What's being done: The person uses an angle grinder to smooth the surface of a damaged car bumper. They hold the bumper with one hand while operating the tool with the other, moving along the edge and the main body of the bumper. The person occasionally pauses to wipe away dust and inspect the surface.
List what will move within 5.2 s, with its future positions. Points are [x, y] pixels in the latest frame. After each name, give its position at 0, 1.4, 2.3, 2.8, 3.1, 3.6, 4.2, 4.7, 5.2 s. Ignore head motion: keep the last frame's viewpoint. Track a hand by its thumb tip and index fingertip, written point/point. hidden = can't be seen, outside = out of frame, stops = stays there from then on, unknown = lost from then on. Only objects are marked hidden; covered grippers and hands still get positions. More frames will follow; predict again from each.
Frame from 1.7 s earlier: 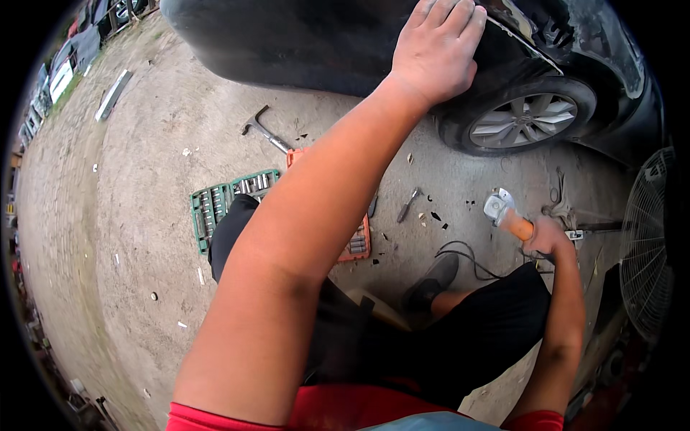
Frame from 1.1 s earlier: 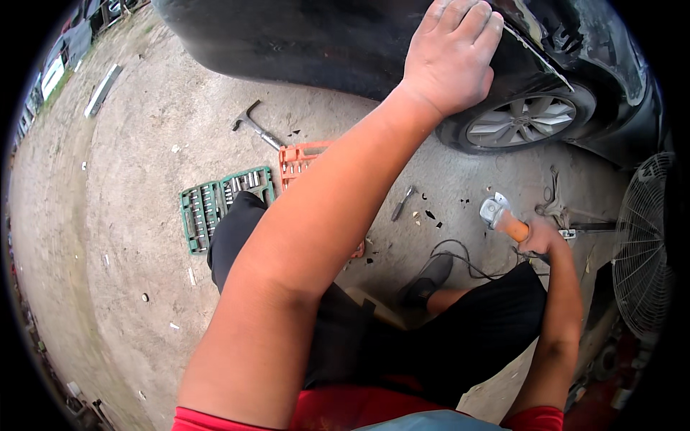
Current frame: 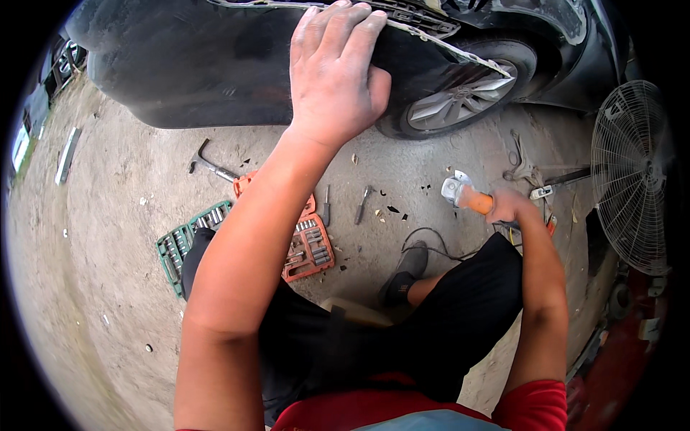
orange and black angle grinder: [479, 201] [598, 93] [477, 47] [471, 40] [473, 46] [475, 47] [545, 46] [641, 199] [616, 183]
dark car bumper: [259, 70] [181, 61] [166, 63] [164, 64] [162, 66] [163, 65] [166, 64] [185, 54] [232, 42]
left hand: [367, 63]/[375, 13] [314, 27]/[298, 37] [316, 44]/[302, 49] [320, 47]/[304, 52] [320, 47]/[304, 52] [320, 47]/[304, 52] [325, 42]/[307, 46] [326, 23]/[313, 29] [225, 1]/outside
right hand: [489, 223]/[494, 209] [610, 115]/[581, 112] [471, 45]/[472, 86] [467, 40]/[467, 79] [471, 47]/[468, 84] [474, 46]/[470, 84] [566, 67]/[523, 86] [637, 219]/[616, 193] [607, 200]/[596, 166]

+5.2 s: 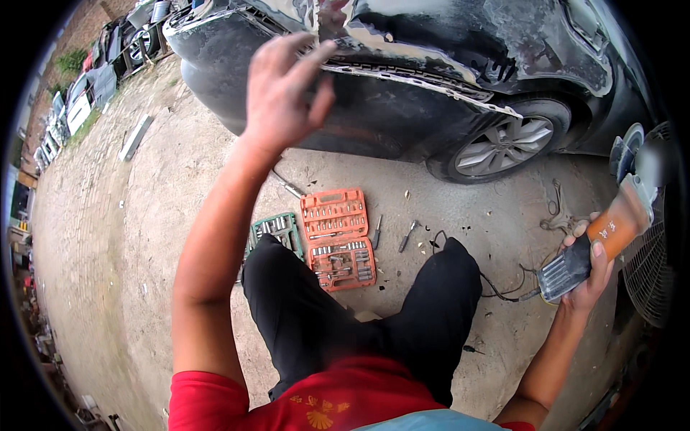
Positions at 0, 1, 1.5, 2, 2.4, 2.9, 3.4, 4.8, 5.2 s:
orange and black angle grinder: [609, 230] [509, 149] [471, 187] [487, 155] [448, 121] [370, 105] [349, 123] [357, 114] [349, 111]
dark car bumper: [329, 108] [254, 77] [274, 79] [295, 98] [295, 100] [287, 107] [288, 105] hidden [289, 100]
left hand: [323, 74]/[332, 44] [225, 43]/[211, 46] [251, 56]/[250, 43] [259, 84]/[262, 68] [259, 84]/[261, 83] [243, 98]/[242, 91] [242, 90]/[243, 88] unknown
right hand: [597, 244]/[595, 215] [486, 239]/[463, 185] [442, 235]/[435, 235] [464, 192]/[450, 201] [425, 143]/[428, 170] [335, 108]/[355, 141] [319, 126]/[336, 151] [333, 113]/[347, 145] [329, 109]/[338, 143]

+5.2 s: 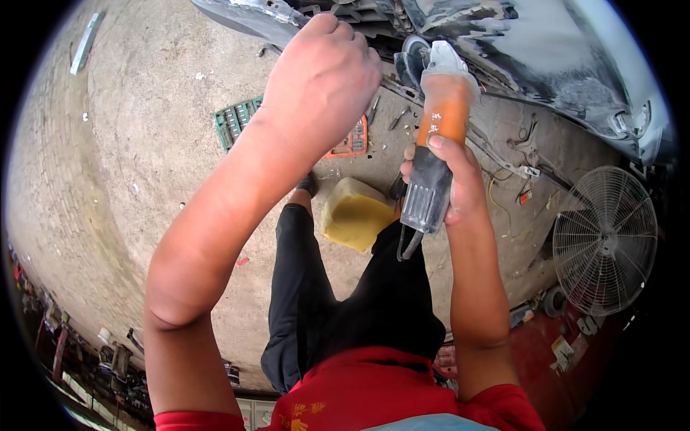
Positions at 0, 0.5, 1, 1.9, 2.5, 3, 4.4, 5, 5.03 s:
orange and black angle grinder: [440, 129] [442, 131] [441, 127] [461, 138] [464, 136] [462, 135] [451, 129] [473, 139] [471, 139]
left hand: [353, 70]/[352, 68] [345, 75]/[348, 68] [341, 80]/[345, 70] [339, 77]/[344, 69] [339, 75]/[344, 68] [345, 70]/[347, 62] [336, 80]/[346, 61] stops
right hand: [434, 135]/[420, 137] [440, 139]/[423, 139] [446, 136]/[416, 135] [463, 147]/[436, 144] [456, 138]/[444, 140] [453, 135]/[441, 138] [447, 132]/[428, 136] [469, 143]/[454, 144] [466, 142]/[452, 144]

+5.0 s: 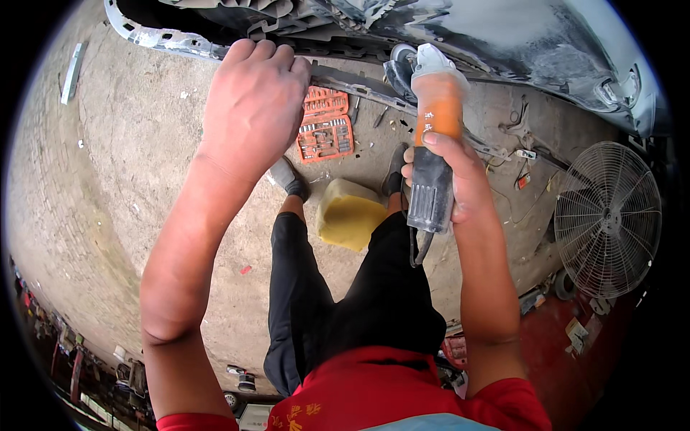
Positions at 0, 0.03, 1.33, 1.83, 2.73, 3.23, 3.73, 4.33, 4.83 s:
orange and black angle grinder: [437, 129] [435, 130] [447, 128] [456, 126] [499, 151] [475, 151] [529, 230] [484, 160] [510, 155]
dark car bumper: [326, 77] [326, 77] [327, 75] [327, 75] [337, 73] [324, 65] [326, 60] [348, 54] [348, 54]
left hand: [282, 94]/[289, 77] [283, 93]/[289, 77] [288, 82]/[288, 78] [289, 84]/[289, 75] [285, 81]/[295, 61] [289, 76]/[299, 51] [291, 65]/[317, 29] [381, 149]/[394, 132] [402, 149]/[418, 137]
right hand: [430, 134]/[419, 137] [427, 134]/[416, 137] [437, 130]/[429, 131] [449, 126]/[439, 130] [496, 153]/[482, 153] [465, 166]/[452, 161] [520, 245]/[508, 225] [494, 151]/[486, 149] [518, 154]/[512, 148]

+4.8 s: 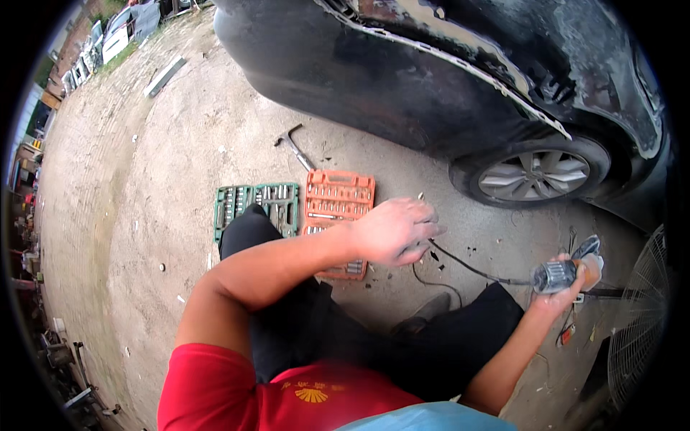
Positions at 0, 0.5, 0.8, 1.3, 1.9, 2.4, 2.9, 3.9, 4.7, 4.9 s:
orange and black angle grinder: [571, 272] [573, 302] [567, 314] [577, 309] [551, 266] [527, 252] [518, 252] [575, 306] [575, 152] [570, 151]
dark car bumper: [361, 81] [350, 80] [337, 90] [334, 89] [347, 72] [347, 72] [347, 72] [377, 80] [355, 103] [351, 98]
left hand: [422, 250]/[447, 230] [466, 110]/[469, 56] [441, 107]/[448, 71] [447, 95]/[452, 45] [480, 309]/[490, 261] [462, 293]/[466, 252] [465, 288]/[465, 251] [418, 140]/[459, 126] [404, 182]/[452, 169] [405, 183]/[452, 169]
right hand: [582, 266]/[573, 261] [574, 291]/[569, 283] [580, 304]/[572, 296] [589, 301]/[581, 294] [543, 265]/[540, 245] [512, 251]/[510, 230] [498, 257]/[508, 226] [561, 291]/[574, 285] [583, 192]/[594, 152] [577, 187]/[589, 154]

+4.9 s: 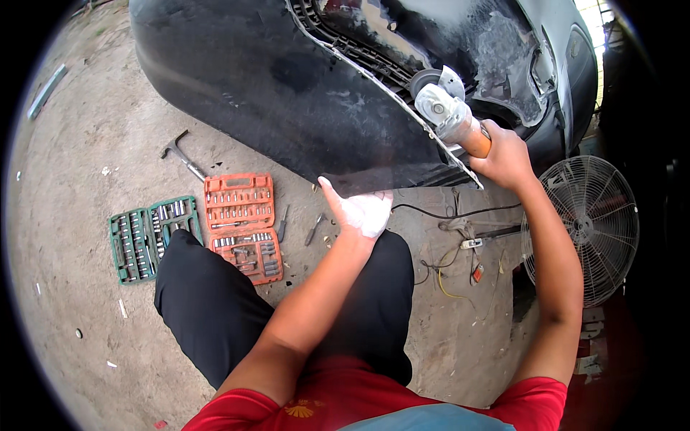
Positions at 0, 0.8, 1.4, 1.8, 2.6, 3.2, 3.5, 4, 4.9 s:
orange and black angle grinder: [467, 131] [447, 89] [438, 76] [474, 113] [431, 59] [453, 67] [424, 43] [478, 112] [424, 6]
dark car bumper: [293, 97] [278, 92] [266, 95] [269, 96] [251, 94] [258, 89] [251, 96] [262, 94] [248, 91]
right hand: [475, 157]/[482, 132] [468, 116]/[474, 88] [463, 101]/[470, 73] [493, 138]/[501, 115] [460, 82]/[467, 56] [480, 94]/[488, 68] [456, 71]/[464, 43] [502, 133]/[508, 109] [454, 39]/[469, 17]

